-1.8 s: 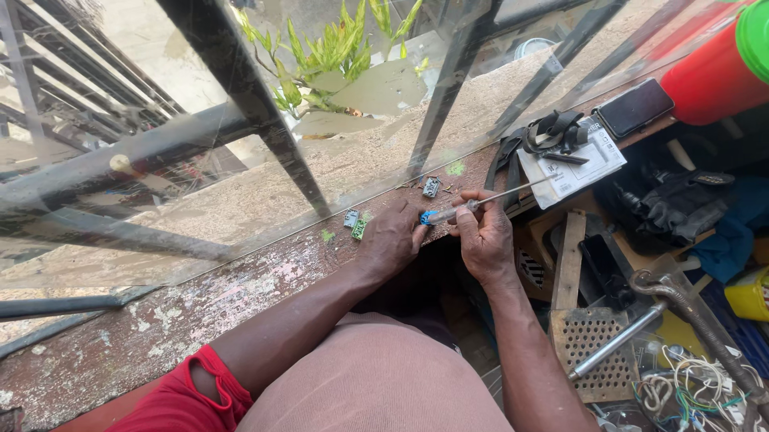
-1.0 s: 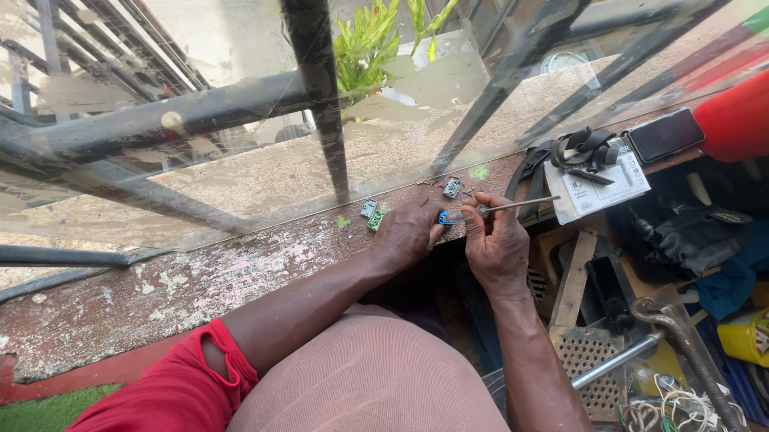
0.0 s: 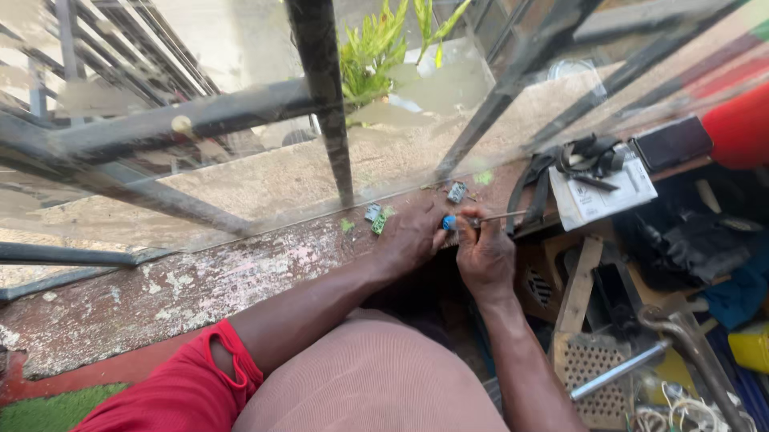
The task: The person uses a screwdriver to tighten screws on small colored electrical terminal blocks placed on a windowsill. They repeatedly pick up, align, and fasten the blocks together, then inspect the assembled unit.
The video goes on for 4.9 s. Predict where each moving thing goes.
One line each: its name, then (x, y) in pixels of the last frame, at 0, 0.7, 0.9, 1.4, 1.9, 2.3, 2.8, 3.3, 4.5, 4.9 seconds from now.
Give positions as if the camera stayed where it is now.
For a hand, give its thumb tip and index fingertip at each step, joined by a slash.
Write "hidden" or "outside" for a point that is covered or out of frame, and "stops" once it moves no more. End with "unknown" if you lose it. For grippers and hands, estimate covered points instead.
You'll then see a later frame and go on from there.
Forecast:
clear-handled screwdriver: (493, 217) (516, 223) (511, 222) (507, 219) (519, 212) (535, 211) (491, 216) (503, 201) stops
blue and orange terminal block pair: (449, 222) (450, 226) (451, 225) (454, 225) (451, 227) (448, 226) (459, 219) (461, 223) (472, 224) (471, 222)
left hand: (448, 230)/(441, 215) (447, 230)/(443, 205) (459, 240)/(445, 211) (454, 235)/(454, 211) (451, 238)/(448, 214) (449, 236)/(445, 217) (442, 207)/(461, 228) (453, 213)/(460, 235) (463, 223)/(462, 225) (463, 224)/(464, 213)
right hand: (459, 218)/(471, 209) (482, 218)/(496, 206) (477, 216)/(489, 206) (479, 214)/(489, 206) (486, 207)/(494, 202) (494, 209)/(503, 207) (471, 209)/(510, 199) (462, 234)/(465, 214) (485, 223)/(478, 206) (485, 222)/(482, 210)

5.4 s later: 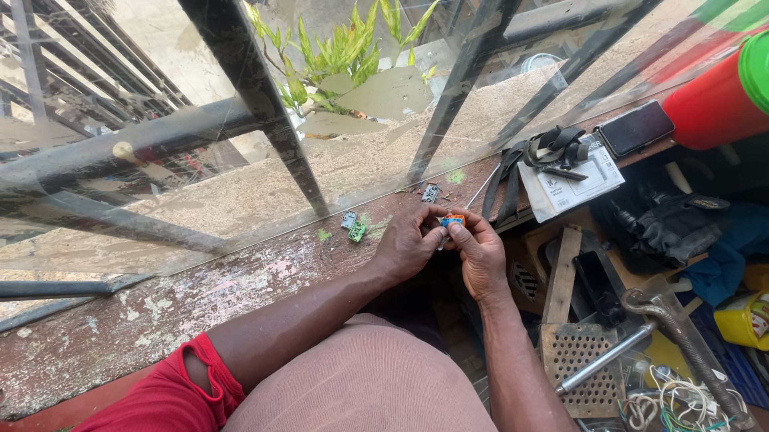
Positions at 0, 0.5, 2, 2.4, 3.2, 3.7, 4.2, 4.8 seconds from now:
blue and orange terminal block pair: (452, 222) (469, 213) (440, 224) (446, 228) (471, 222) (464, 217) (459, 215) (452, 219)
grey terminal block: (430, 193) (430, 193) (430, 193) (430, 193) (439, 200) (445, 205) (440, 210) (439, 216)
left hand: (445, 232)/(447, 213) (442, 220)/(443, 211) (428, 226)/(436, 211) (407, 213)/(411, 194) (437, 186)/(432, 187) (438, 217)/(446, 195) (438, 222)/(445, 202) (435, 226)/(444, 206)
right hand: (455, 224)/(454, 210) (484, 207)/(478, 199) (457, 229)/(450, 215) (453, 234)/(451, 213) (479, 228)/(477, 212) (482, 221)/(471, 206) (465, 224)/(466, 207) (468, 225)/(463, 211)

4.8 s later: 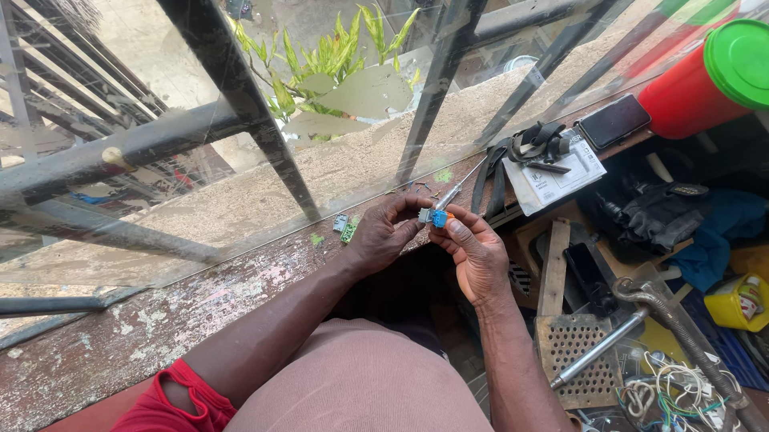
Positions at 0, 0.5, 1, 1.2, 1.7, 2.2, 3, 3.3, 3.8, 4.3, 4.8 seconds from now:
blue and orange terminal block pair: (439, 218) (443, 219) (447, 219) (453, 221) (452, 221) (446, 228) (444, 230) (449, 230) (445, 235) (443, 235) (437, 235)
grey terminal block: (425, 216) (431, 219) (437, 216) (441, 215) (445, 213) (444, 217) (448, 220) (453, 220) (450, 223) (447, 225) (441, 224)
left hand: (423, 226)/(430, 205) (430, 226)/(436, 208) (429, 222)/(439, 205) (434, 228)/(439, 196) (432, 223)/(444, 208) (439, 246)/(445, 210) (432, 242)/(448, 212) (438, 240)/(455, 209) (434, 245)/(451, 207) (437, 244)/(446, 218) (434, 245)/(442, 217)
right hand: (454, 223)/(449, 210) (451, 228)/(453, 210) (450, 233)/(458, 213) (457, 236)/(467, 210) (448, 240)/(464, 216) (439, 243)/(461, 225) (439, 242)/(452, 214) (444, 242)/(462, 215) (440, 245)/(456, 219) (436, 247)/(454, 223) (432, 247)/(449, 225)

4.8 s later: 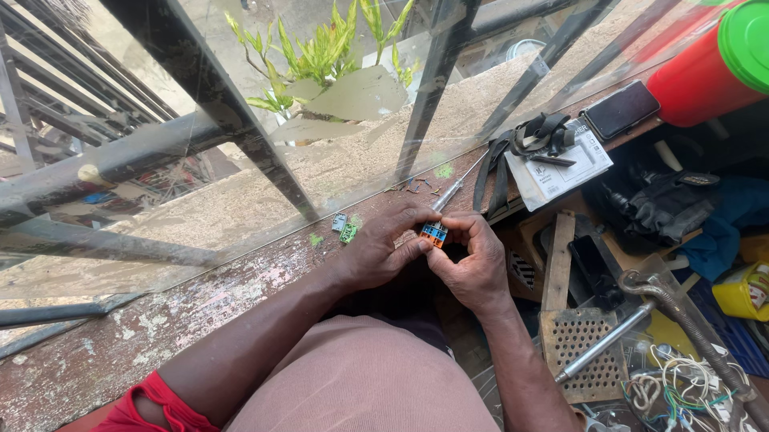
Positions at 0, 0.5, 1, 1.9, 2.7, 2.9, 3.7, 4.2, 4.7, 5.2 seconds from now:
blue and orange terminal block pair: (433, 236) (430, 232) (419, 235) (400, 241) (429, 234) stops
grey terminal block: (436, 226) (433, 221) (423, 225) (400, 233) (422, 229) stops
green terminal block: (347, 233) (347, 233) (347, 233) (360, 239) (403, 222) (405, 223) (408, 223) stops
left hand: (430, 247)/(437, 218) (421, 245)/(433, 208) (412, 242)/(427, 209) (359, 251)/(355, 234) (398, 235)/(408, 212) (397, 234)/(410, 214) (399, 236)/(414, 217) (397, 232)/(415, 213) (403, 236)/(418, 215) (405, 239)/(420, 212)
right hand: (428, 249)/(444, 225) (427, 245)/(440, 218) (417, 246)/(430, 220) (397, 245)/(402, 221) (429, 245)/(431, 217) (430, 246)/(428, 216) (441, 238)/(434, 213) (439, 240)/(434, 213) (426, 247)/(432, 218) (423, 250)/(431, 221)

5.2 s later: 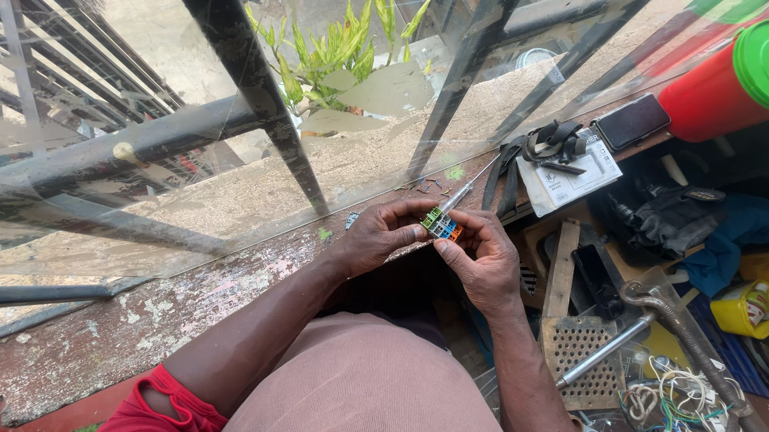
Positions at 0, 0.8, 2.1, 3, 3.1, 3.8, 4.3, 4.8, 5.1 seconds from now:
blue and orange terminal block pair: (452, 230) (452, 230) (452, 235) (440, 238) (439, 239) (441, 245) (434, 236) (431, 239) (412, 240)
grey terminal block: (442, 226) (443, 225) (445, 231) (437, 229) (437, 228) (444, 234) (440, 225) (436, 230) (420, 232)
green terminal block: (431, 218) (434, 219) (435, 227) (434, 220) (437, 218) (446, 225) (444, 216) (442, 221) (427, 223)
left hand: (423, 233)/(438, 207) (424, 233)/(438, 208) (427, 244)/(436, 220) (422, 229)/(441, 210) (422, 225)/(440, 212) (427, 259)/(443, 214) (420, 246)/(441, 197) (425, 249)/(442, 209) (412, 244)/(424, 212)
right hand: (440, 245)/(450, 217) (444, 245)/(452, 215) (451, 248)/(453, 219) (422, 248)/(443, 215) (420, 249)/(447, 212) (426, 259)/(451, 223) (429, 251)/(450, 213) (433, 257)/(446, 221) (433, 239)/(438, 225)

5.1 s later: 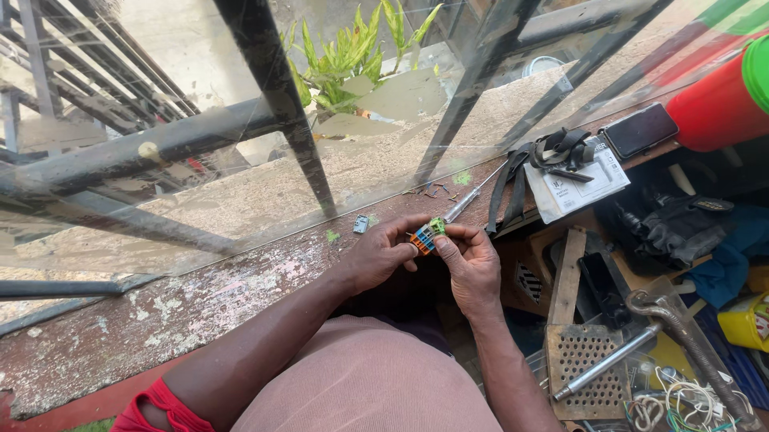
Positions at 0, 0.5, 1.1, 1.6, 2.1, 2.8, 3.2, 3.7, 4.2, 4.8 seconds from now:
clear-handled screwdriver: (478, 188) (478, 188) (478, 188) (478, 191) (514, 194) (533, 232) (537, 231) (534, 223) (522, 224) (519, 227)
blue and orange terminal block pair: (419, 244) (407, 233) (395, 214) stops
grey terminal block: (428, 235) hidden hidden (407, 212) stops
green terminal block: (436, 227) (438, 226) (439, 228) (439, 236) (439, 234) (454, 231) (456, 224) (461, 220) stops
left hand: (421, 248)/(433, 216) (410, 244)/(408, 221) (427, 247)/(433, 217) (433, 249)/(443, 214) (436, 247)/(437, 223) (460, 246)/(446, 228) (461, 240)/(450, 202) (460, 228)/(446, 224) stops
right hand: (442, 243)/(448, 229) (430, 238)/(443, 233) (433, 241)/(441, 236) (476, 217)/(461, 191) (506, 204)/(520, 194) (549, 224)/(562, 222) (529, 225)/(557, 214) (525, 215)/(527, 213) (508, 219)/(515, 214) (504, 223)/(511, 218)

